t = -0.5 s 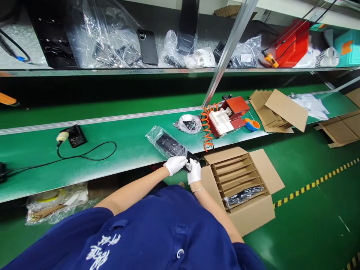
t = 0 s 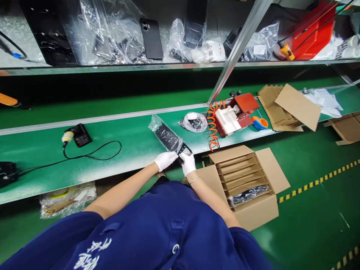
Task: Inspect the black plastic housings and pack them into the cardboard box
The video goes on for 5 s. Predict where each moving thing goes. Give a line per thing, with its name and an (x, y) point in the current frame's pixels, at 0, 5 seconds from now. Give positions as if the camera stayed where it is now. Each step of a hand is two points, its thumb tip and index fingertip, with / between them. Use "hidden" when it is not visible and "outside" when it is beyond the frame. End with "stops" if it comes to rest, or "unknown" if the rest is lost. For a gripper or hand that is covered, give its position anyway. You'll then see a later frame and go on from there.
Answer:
left hand: (177, 154)/(175, 158) outside

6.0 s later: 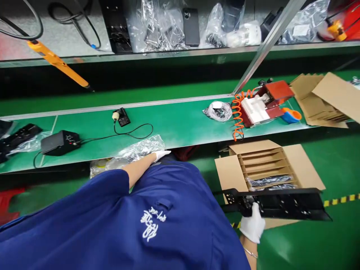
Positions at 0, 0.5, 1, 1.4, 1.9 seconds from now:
black plastic housing: (273, 204) (241, 158) (231, 154) (226, 158) (190, 125)
clear plastic bag: (141, 150) (156, 143) (172, 98) (187, 114) (175, 87)
left hand: (169, 147)/(166, 147) (159, 130)/(159, 133) (202, 122)/(200, 121) (195, 128)/(197, 125) (173, 83)/(184, 89)
right hand: (246, 209)/(250, 201) (225, 171)/(226, 166) (220, 160)/(224, 162) (223, 162)/(224, 162) (197, 142)/(198, 146)

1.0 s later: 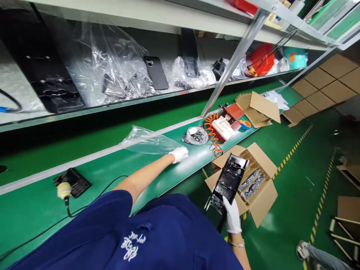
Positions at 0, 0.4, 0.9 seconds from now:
black plastic housing: (228, 182) (226, 189) (196, 184)
clear plastic bag: (149, 140) (170, 151) (166, 149)
left hand: (189, 155)/(186, 155) (184, 164)/(184, 159) (169, 152)/(172, 143)
right hand: (224, 194)/(223, 190) (228, 197)/(225, 192) (208, 198)/(206, 197)

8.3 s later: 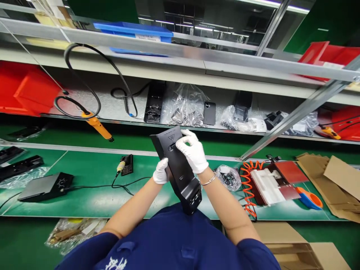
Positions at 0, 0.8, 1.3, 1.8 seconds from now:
black plastic housing: (180, 169) (179, 170) (185, 173) (207, 166)
left hand: (166, 158)/(173, 154) (168, 158)/(176, 155) (173, 156)/(179, 152) (199, 151)/(210, 146)
right hand: (176, 143)/(177, 145) (172, 143)/(171, 132) (177, 144)/(180, 134) (221, 193)/(220, 181)

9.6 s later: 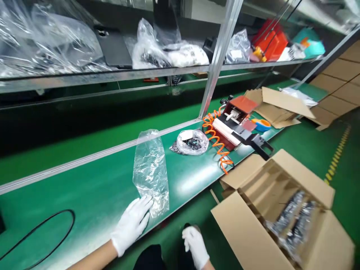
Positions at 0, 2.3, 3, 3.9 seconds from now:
black plastic housing: (243, 133) (138, 96) (45, 63) outside
clear plastic bag: (151, 173) hidden (55, 209) (55, 209)
left hand: (147, 213)/(154, 202) (92, 73)/(109, 104) unknown
right hand: (187, 223)/(188, 231) (188, 56)/(176, 60) unknown

